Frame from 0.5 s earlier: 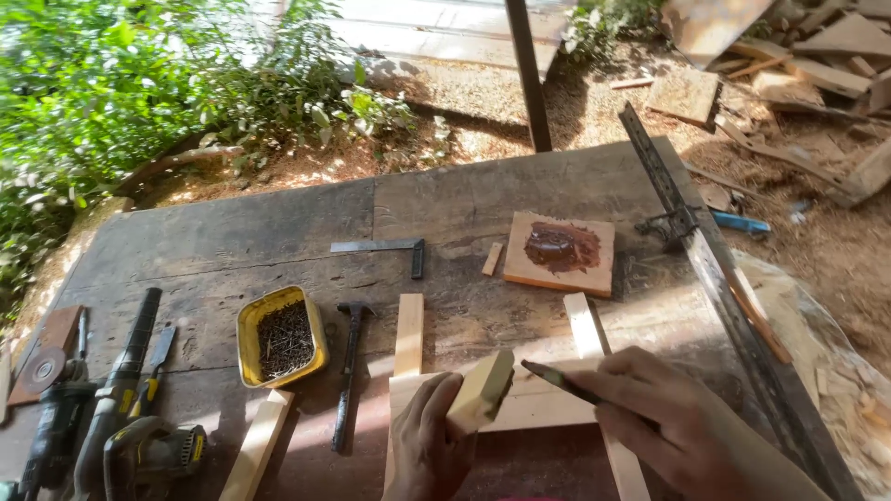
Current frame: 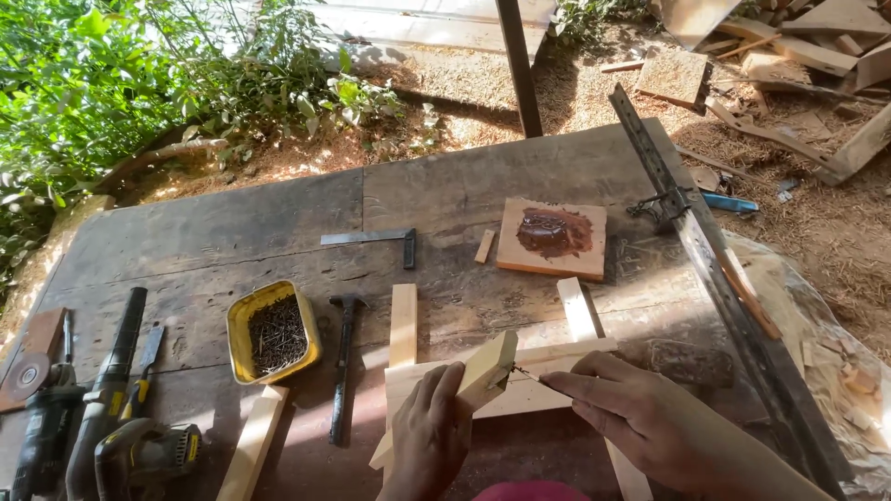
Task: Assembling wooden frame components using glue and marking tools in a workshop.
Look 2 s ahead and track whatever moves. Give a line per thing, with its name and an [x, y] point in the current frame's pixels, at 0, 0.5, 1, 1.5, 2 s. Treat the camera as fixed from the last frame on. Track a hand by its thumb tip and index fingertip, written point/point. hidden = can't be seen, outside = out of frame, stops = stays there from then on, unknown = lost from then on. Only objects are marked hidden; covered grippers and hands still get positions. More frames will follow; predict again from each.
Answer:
thin glue applicator stick: [535, 377] [522, 379] [526, 358] [526, 354] [521, 366]
right hand: [575, 410]/[540, 377] [563, 418]/[526, 377] [578, 384]/[547, 352] [569, 385]/[535, 343] [567, 397]/[525, 358]

